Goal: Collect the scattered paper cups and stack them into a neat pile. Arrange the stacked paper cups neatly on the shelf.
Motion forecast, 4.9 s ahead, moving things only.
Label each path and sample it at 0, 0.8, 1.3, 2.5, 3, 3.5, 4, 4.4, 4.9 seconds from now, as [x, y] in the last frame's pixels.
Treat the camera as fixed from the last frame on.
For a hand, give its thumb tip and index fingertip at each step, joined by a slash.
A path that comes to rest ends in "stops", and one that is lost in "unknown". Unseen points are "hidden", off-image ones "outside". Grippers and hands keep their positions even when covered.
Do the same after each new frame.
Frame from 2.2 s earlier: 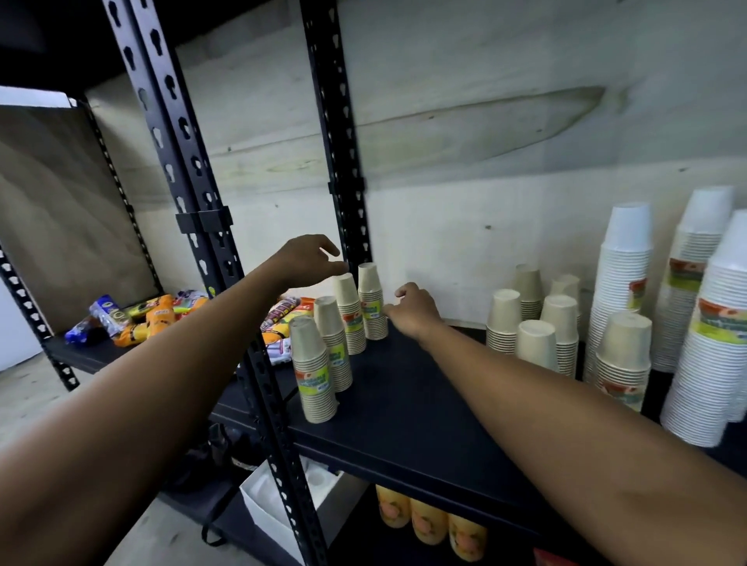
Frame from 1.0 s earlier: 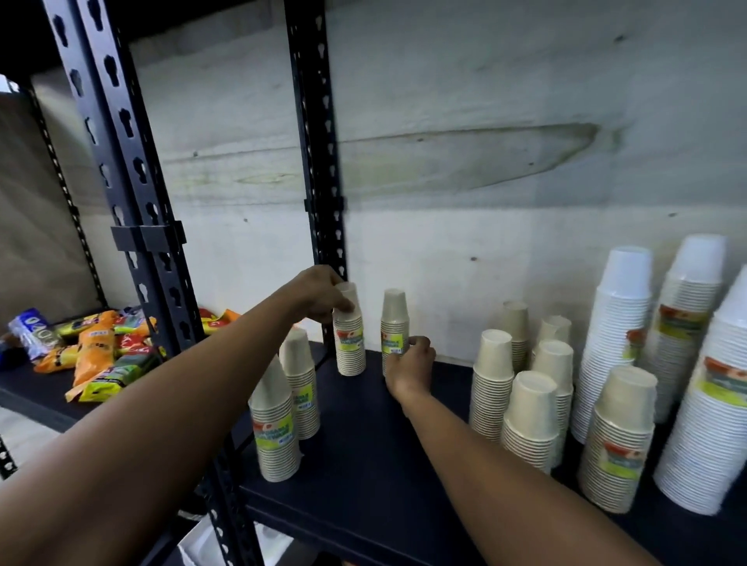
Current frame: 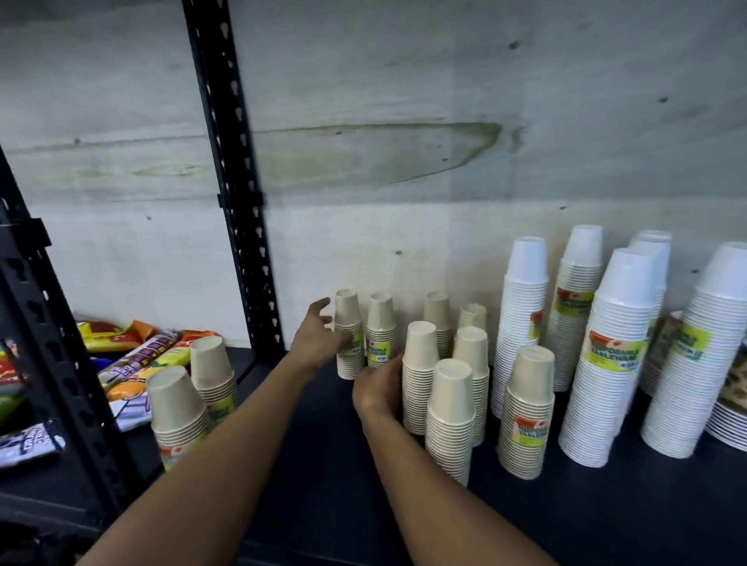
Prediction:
short beige paper cup stack: [381, 333] [387, 330] [386, 330] [384, 299] stops
short beige paper cup stack: [215, 380] [215, 380] [215, 380] [215, 380] [213, 397] [317, 359] [368, 349] [378, 352] [382, 346]
short beige paper cup stack: [179, 420] [179, 420] [179, 420] [179, 420] [175, 439] [247, 393] [329, 352] [344, 350] [348, 347]
left hand: [351, 340]/[328, 303] [364, 369]/[349, 346] [369, 371]/[335, 340] [192, 513]/[170, 535] [207, 473]/[169, 447] [261, 427]/[238, 406] [337, 388]/[321, 368] [351, 388]/[335, 364] [350, 387]/[341, 361]
right hand: [376, 367]/[405, 350] [368, 368]/[404, 350] [375, 364]/[405, 353] [268, 431]/[287, 413] [205, 415]/[231, 384] [310, 374]/[332, 349] [363, 375]/[392, 346] [353, 389]/[410, 360] [354, 382]/[411, 359]

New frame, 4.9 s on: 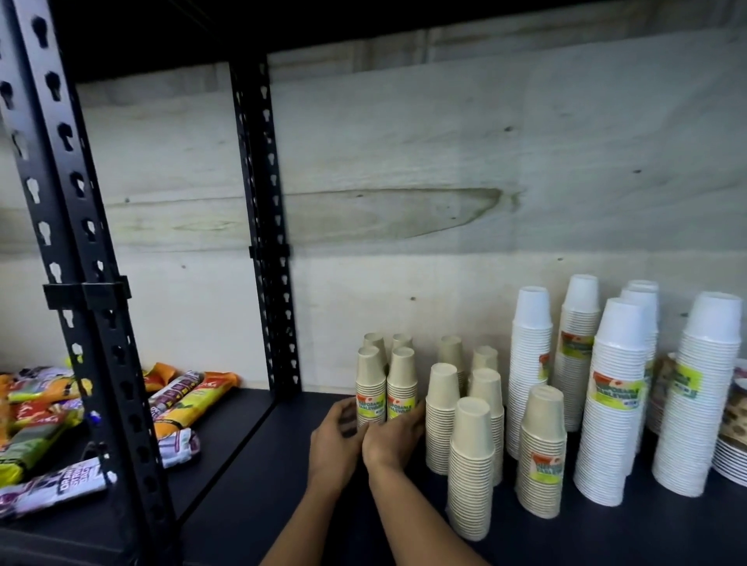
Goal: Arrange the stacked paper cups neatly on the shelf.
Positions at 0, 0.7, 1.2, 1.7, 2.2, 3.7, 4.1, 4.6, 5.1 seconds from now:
short beige paper cup stack: [470, 468] [470, 468] [470, 468] [470, 468] [474, 460] [348, 422] [350, 422] [356, 416] [355, 413]
short beige paper cup stack: [542, 452] [542, 452] [542, 452] [542, 452] [545, 451] [396, 431] stops
left hand: [372, 428]/[362, 402] [360, 428]/[340, 406] [372, 473]/[378, 466] [474, 514]/[434, 476] [510, 500]/[448, 471] [372, 451]/[333, 427] [354, 465]/[333, 421] [357, 459]/[343, 425] [354, 454]/[343, 436]
right hand: [374, 423]/[427, 400] [379, 411]/[428, 410] [374, 455]/[380, 428] [554, 526]/[545, 518] [551, 485]/[575, 447] [390, 458]/[413, 432] [392, 457]/[415, 432] [393, 465]/[414, 444] [400, 462]/[413, 443]

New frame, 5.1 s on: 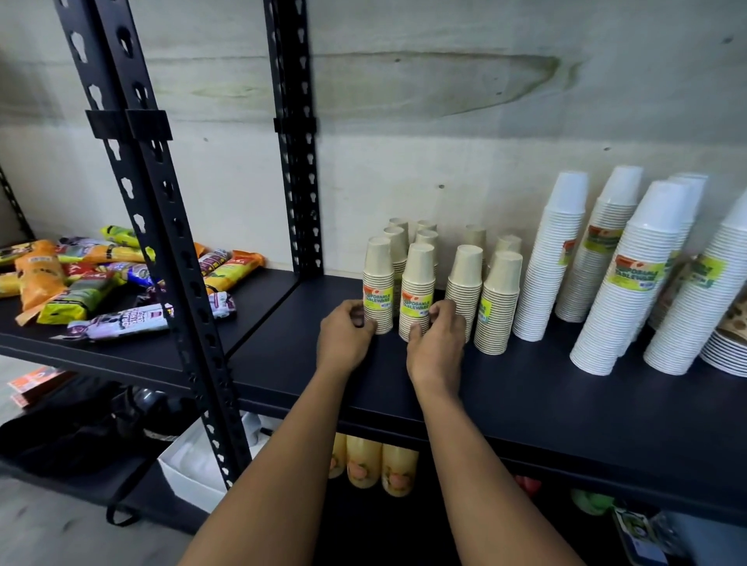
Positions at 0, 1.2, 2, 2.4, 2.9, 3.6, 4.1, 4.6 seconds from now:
short beige paper cup stack: [377, 286] [416, 272] stops
short beige paper cup stack: [416, 292] [462, 270] stops
short beige paper cup stack: [463, 292] [463, 292] [478, 294] [478, 297] [483, 300] [381, 303] stops
short beige paper cup stack: [497, 302] [497, 302] [508, 297] [509, 298] [514, 298] [434, 316] [431, 313] [420, 309]
left hand: [375, 320]/[365, 305] [384, 324]/[384, 325] [489, 333]/[456, 310] [473, 338]/[458, 323] [492, 339]/[473, 318] [395, 340]/[370, 317] [393, 346]/[360, 310] [387, 343]/[364, 315]
right hand: [417, 325]/[431, 310] [452, 334]/[461, 345] [490, 328]/[517, 310] [489, 322]/[521, 306] [492, 326]/[523, 310] [425, 344]/[439, 312] [404, 340]/[444, 312] [413, 338]/[432, 312]

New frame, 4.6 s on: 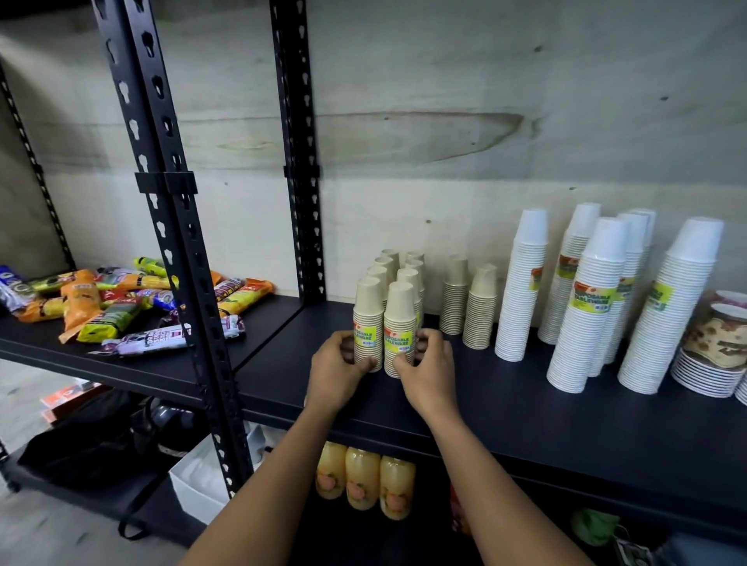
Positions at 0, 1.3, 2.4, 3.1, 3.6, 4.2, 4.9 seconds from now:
short beige paper cup stack: [368, 324] [368, 287] stops
short beige paper cup stack: [399, 329] [402, 295] stops
short beige paper cup stack: [454, 295] [454, 295] [454, 291] [424, 222] [355, 333] [362, 350] [362, 347]
short beige paper cup stack: [480, 307] [480, 307] [494, 307] [489, 309] [411, 360] [408, 366] [399, 354]
left hand: [375, 361]/[356, 336] [464, 343]/[449, 344] [459, 271]/[460, 250] [433, 179]/[413, 179] [372, 306]/[349, 293] [368, 325]/[349, 311] [378, 389]/[354, 358]
right hand: [397, 356]/[415, 333] [473, 344]/[486, 334] [491, 268]/[478, 250] [464, 236]/[473, 243] [390, 316]/[403, 300] [395, 320]/[409, 308] [377, 385]/[417, 362]

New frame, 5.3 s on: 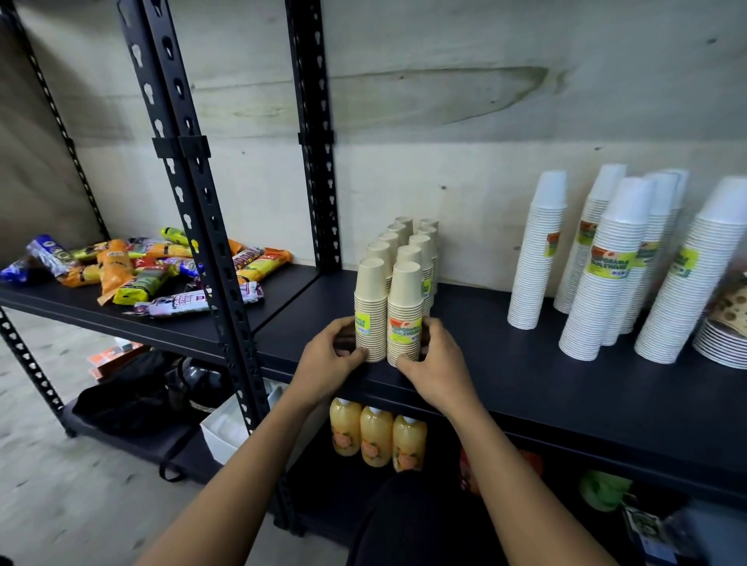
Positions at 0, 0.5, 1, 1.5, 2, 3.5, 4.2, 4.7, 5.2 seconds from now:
tall white paper cup stack: [537, 250] [537, 250] [537, 250] [537, 250] [537, 250] [515, 255] [501, 252] [492, 252] [491, 252]
tall white paper cup stack: [606, 268] [606, 268] [606, 268] [606, 268] [606, 268] [581, 263] [536, 256] stops
left hand: [366, 350]/[361, 321] [377, 341]/[357, 316] [378, 339]/[355, 314] [377, 342]/[354, 312] [442, 372]/[439, 375] [511, 313]/[486, 289] [501, 316]/[480, 286] [484, 322]/[469, 292] [481, 320]/[468, 291]
right hand: [393, 356]/[415, 319] [387, 345]/[415, 328] [389, 341]/[418, 327] [386, 342]/[417, 325] [505, 369]/[495, 373] [545, 317]/[561, 308] [514, 315]/[538, 294] [506, 312]/[528, 296] [505, 312]/[523, 293]

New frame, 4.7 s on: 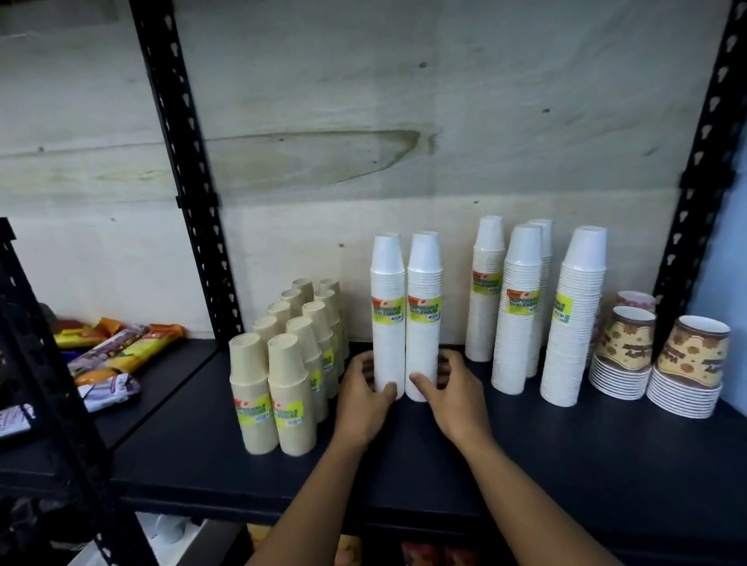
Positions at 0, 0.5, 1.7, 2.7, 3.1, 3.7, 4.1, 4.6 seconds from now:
tall white paper cup stack: [517, 309] [517, 309] [517, 309] [519, 321] [455, 336] [382, 339] stops
tall white paper cup stack: [573, 316] [573, 316] [573, 316] [564, 331] [499, 347] [426, 345] stops
left hand: [394, 387]/[376, 355] [392, 384]/[376, 353] [510, 381]/[493, 389] [535, 376]/[509, 356] [471, 399]/[448, 375] [396, 397]/[376, 371] [398, 396]/[373, 365] [389, 411]/[369, 376]
right hand: [413, 375]/[434, 353] [412, 374]/[429, 350] [608, 413]/[607, 422] [553, 386]/[563, 360] [490, 409]/[504, 377] [424, 400]/[438, 370] [415, 409]/[445, 387] [420, 406]/[442, 381]

